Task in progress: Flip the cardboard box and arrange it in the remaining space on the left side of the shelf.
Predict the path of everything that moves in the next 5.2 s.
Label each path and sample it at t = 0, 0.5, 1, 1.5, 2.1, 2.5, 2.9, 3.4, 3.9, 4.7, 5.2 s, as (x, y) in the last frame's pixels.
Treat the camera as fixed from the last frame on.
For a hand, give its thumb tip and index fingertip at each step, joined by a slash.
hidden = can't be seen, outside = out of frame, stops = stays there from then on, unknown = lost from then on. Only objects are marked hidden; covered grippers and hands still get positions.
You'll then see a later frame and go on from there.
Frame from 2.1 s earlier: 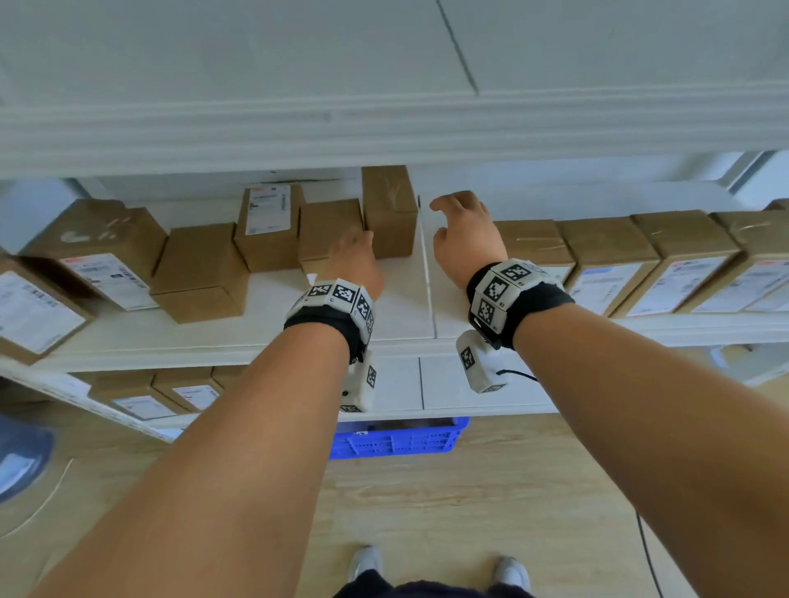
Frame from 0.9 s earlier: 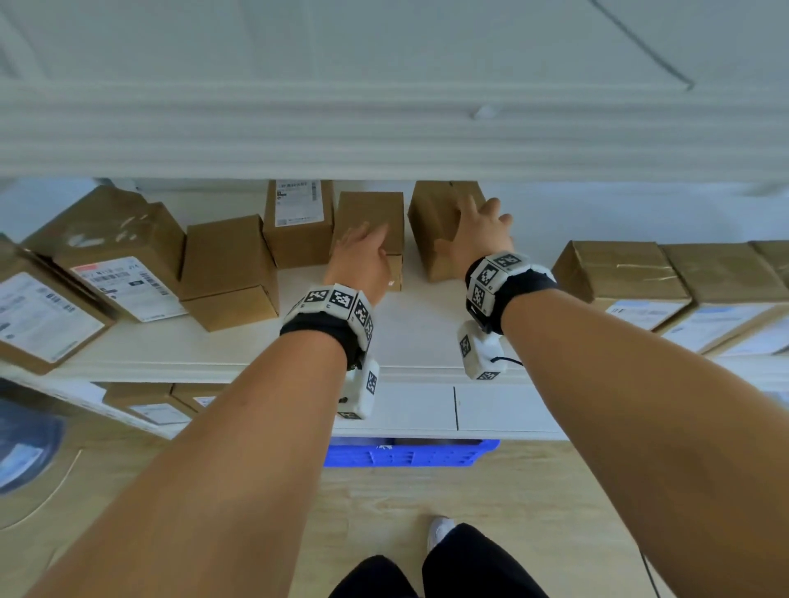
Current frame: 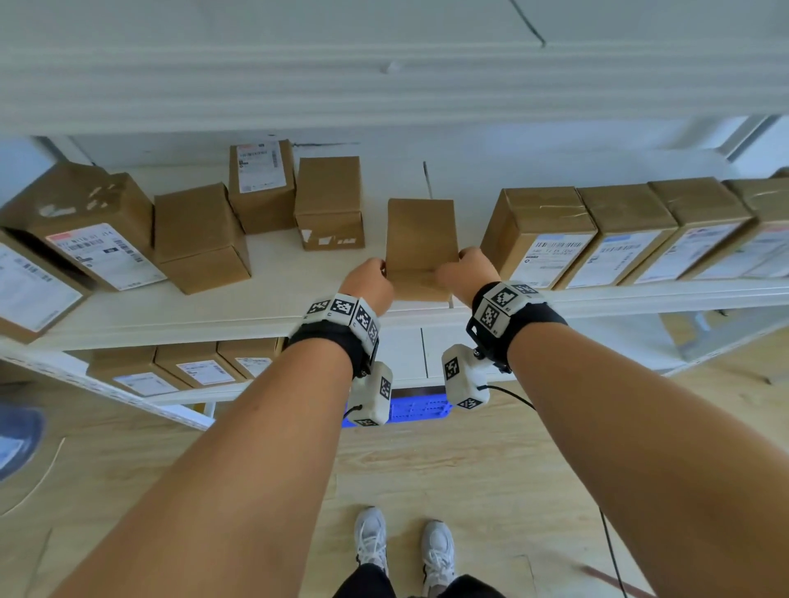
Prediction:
tall cardboard box with clear tape: (420, 248) (421, 240) (411, 236) (407, 235) (424, 238) (457, 237) (478, 237) (481, 237) (456, 235) stops
cardboard box with small white label scraps: (329, 202) (329, 202) (329, 202) (329, 202) (329, 202) (329, 202) (329, 202) (329, 202) (329, 202) (332, 216) (333, 245)
left hand: (378, 280)/(385, 281) (385, 245)/(380, 226) (382, 224)/(367, 214) (389, 218)/(378, 233) (414, 219)/(401, 192) (449, 219)/(434, 193) (467, 222)/(454, 193) (467, 221)/(453, 191) (354, 206)/(348, 193) (282, 232)/(292, 235) (292, 246)/(296, 271)
right hand: (447, 275)/(456, 261) (456, 235)/(464, 210) (438, 217)/(464, 186) (431, 206)/(428, 227) (517, 198)/(505, 182) (538, 228)/(522, 210) (544, 225)/(526, 209) (541, 223)/(524, 193) (459, 186)/(445, 157) (348, 222)/(359, 208) (353, 252)/(366, 258)

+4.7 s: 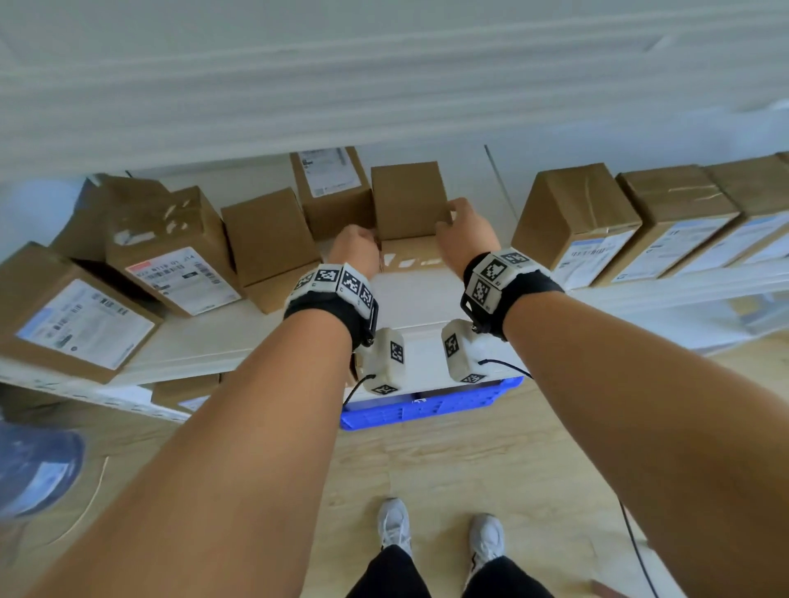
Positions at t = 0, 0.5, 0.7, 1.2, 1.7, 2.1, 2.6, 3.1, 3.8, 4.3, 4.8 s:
cardboard box with small white label scraps: (411, 215) (420, 247) (411, 247) (417, 260) (411, 252) (429, 262) (421, 280) (427, 277) (446, 244) (453, 243) (507, 241)
left hand: (370, 238)/(376, 240) (393, 255)/(387, 280) (393, 253)/(366, 260) (379, 268)/(384, 267) (408, 259)/(372, 253) (392, 262)/(378, 262) (405, 256)/(388, 232) (421, 258)/(390, 277) (428, 282)/(406, 251) (453, 219)/(426, 189) (514, 215)/(482, 189)
right hand: (446, 222)/(450, 204) (460, 256)/(466, 260) (454, 263)/(448, 277) (461, 254)/(460, 249) (463, 270)/(449, 269) (448, 267)/(463, 261) (456, 246)/(448, 223) (451, 257)/(467, 283) (489, 267)/(495, 251) (598, 228)/(578, 191) (611, 225)/(590, 199)

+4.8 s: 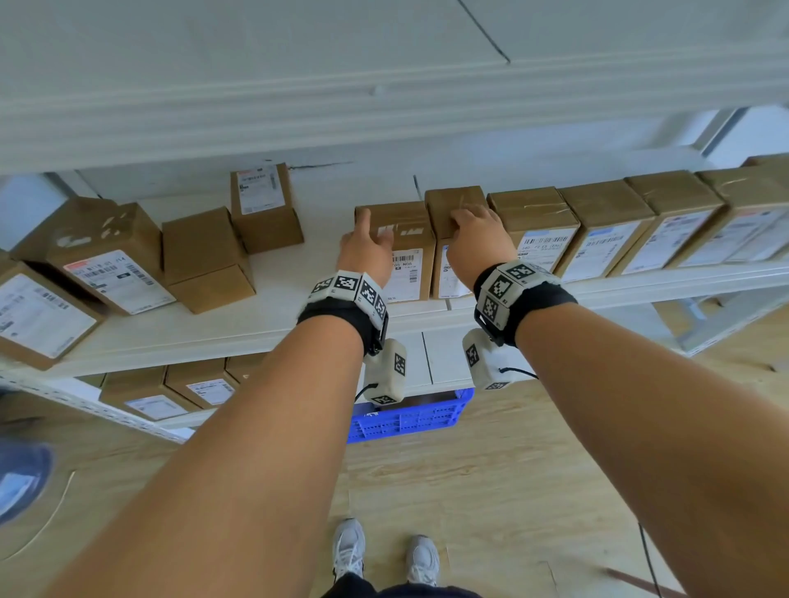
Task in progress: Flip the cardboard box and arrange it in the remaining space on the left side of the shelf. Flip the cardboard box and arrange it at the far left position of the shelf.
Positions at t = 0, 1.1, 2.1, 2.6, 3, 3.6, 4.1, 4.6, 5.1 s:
cardboard box with large white label scraps: (265, 206) (265, 206) (260, 207) (269, 235) (274, 274) (281, 259) (286, 254) (280, 262) (302, 261)
left hand: (384, 224)/(365, 205) (216, 249)/(221, 224) (211, 244)/(207, 225) (195, 248)/(204, 227) (211, 259)/(231, 248) (235, 282)/(245, 264) (257, 289)/(247, 273) (248, 272)/(249, 215) (282, 285)/(297, 226)
right hand: (464, 233)/(454, 213) (299, 227)/(293, 207) (263, 223)/(248, 191) (276, 250)/(257, 228) (287, 275)/(276, 250) (302, 280)/(312, 254) (305, 279)/(319, 267) (327, 255)/(325, 215) (380, 259)/(378, 227)

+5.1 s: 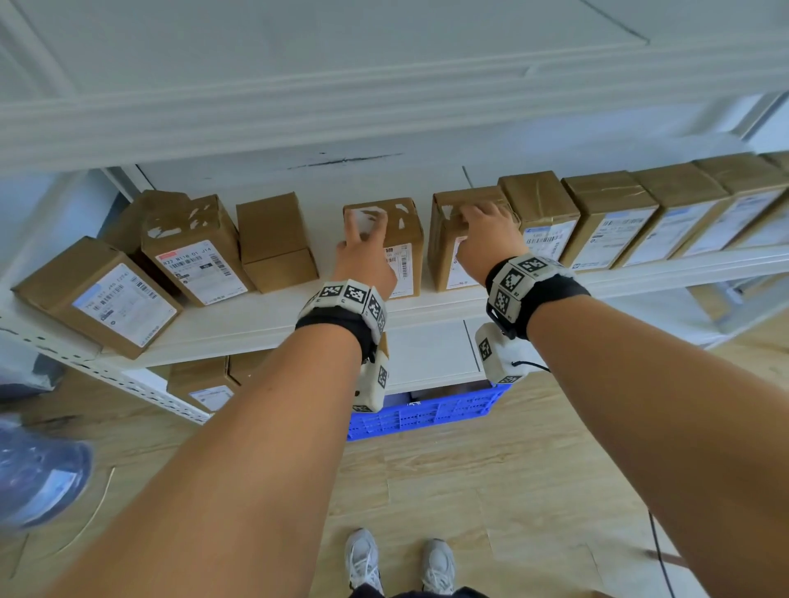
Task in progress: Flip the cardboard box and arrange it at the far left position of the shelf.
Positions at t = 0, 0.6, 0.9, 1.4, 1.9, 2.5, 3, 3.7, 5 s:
cardboard box with large white label scraps: (386, 247) (411, 244) (409, 245) (401, 243) stops
cardboard box with brown tape and red-marked label: (276, 242) (276, 242) (276, 242) (276, 242) (277, 239) (302, 264) (289, 275) (304, 266) (300, 252)
left hand: (373, 269)/(385, 212) (394, 270)/(408, 210) (384, 264)/(396, 203) (256, 274)/(250, 237) (241, 282)/(250, 281) (265, 274)/(250, 272) (239, 286)/(250, 266) (278, 286)/(267, 281) (241, 251)/(235, 230)
right hand: (472, 241)/(465, 211) (481, 243)/(469, 208) (478, 236)/(465, 202) (344, 226)/(323, 193) (298, 262)/(298, 227) (333, 279)/(338, 269) (304, 272)/(313, 261) (331, 254)/(338, 273) (344, 266)/(346, 239)

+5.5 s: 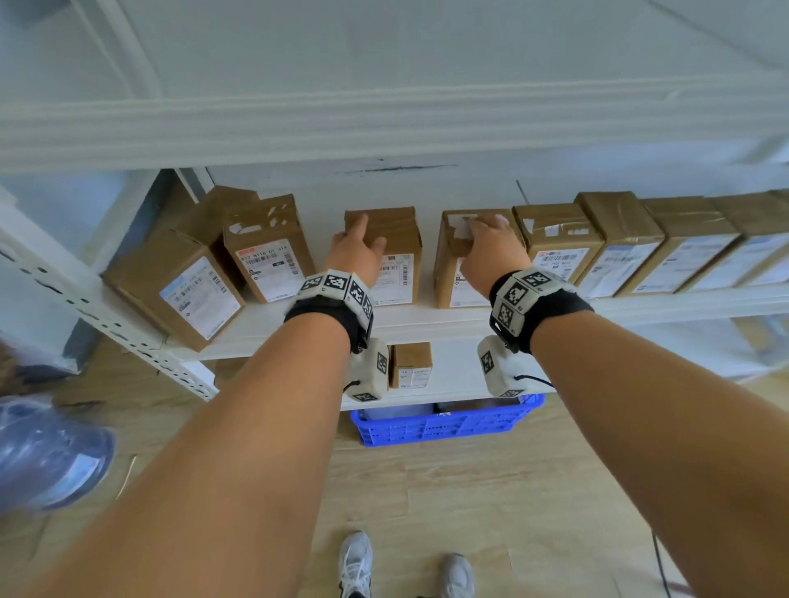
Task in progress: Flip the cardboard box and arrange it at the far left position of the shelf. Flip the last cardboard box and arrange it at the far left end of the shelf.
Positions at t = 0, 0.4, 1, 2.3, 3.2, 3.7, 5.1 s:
cardboard box with brown tape and red-marked label: (386, 255) (412, 261) (410, 265) (391, 260) stops
cardboard box with white flecks and red-marked label: (269, 248) (269, 248) (269, 248) (277, 248) (314, 265) (330, 266) (293, 261)
left hand: (380, 236)/(362, 211) (409, 241)/(387, 215) (376, 233)/(361, 210) (232, 252)/(250, 228) (321, 244)/(309, 221) (339, 247)/(329, 227) (175, 293)/(151, 260)
right hand: (473, 253)/(468, 223) (487, 259)/(467, 227) (470, 247)/(456, 209) (300, 246)/(306, 228) (393, 258)/(386, 228) (394, 252)/(388, 226) (241, 258)/(232, 228)

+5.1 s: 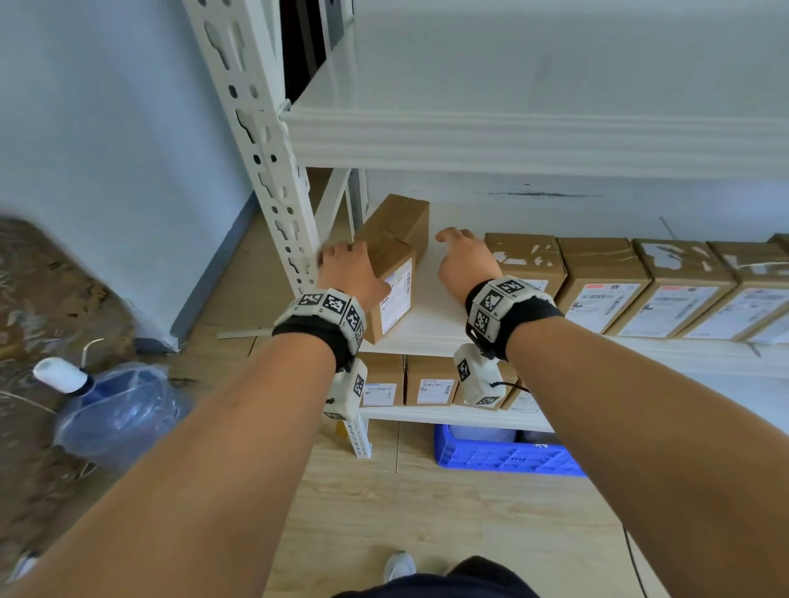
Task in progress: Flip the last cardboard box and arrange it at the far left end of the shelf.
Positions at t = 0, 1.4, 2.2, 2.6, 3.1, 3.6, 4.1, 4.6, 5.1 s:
cardboard box with blue-marked label: (380, 284) (455, 276) (444, 275) stops
cardboard box with plain brown sides: (399, 222) (399, 222) (396, 231) (394, 239) (393, 246) (373, 267) (360, 310) (355, 347) (372, 328)
left hand: (384, 285)/(362, 253) (429, 280)/(454, 235) (394, 233)/(404, 211) (397, 254)/(391, 224) (406, 260)/(386, 239) (397, 290)/(366, 265) (385, 308)/(345, 292) (267, 327)/(281, 354) (260, 330)/(294, 345)
right hand: (458, 260)/(443, 232) (519, 282)/(500, 246) (485, 243)/(479, 223) (452, 242)/(451, 238) (455, 242)/(452, 241) (457, 258)/(446, 233) (447, 293)/(433, 252) (394, 408)/(396, 342) (436, 393)/(456, 315)

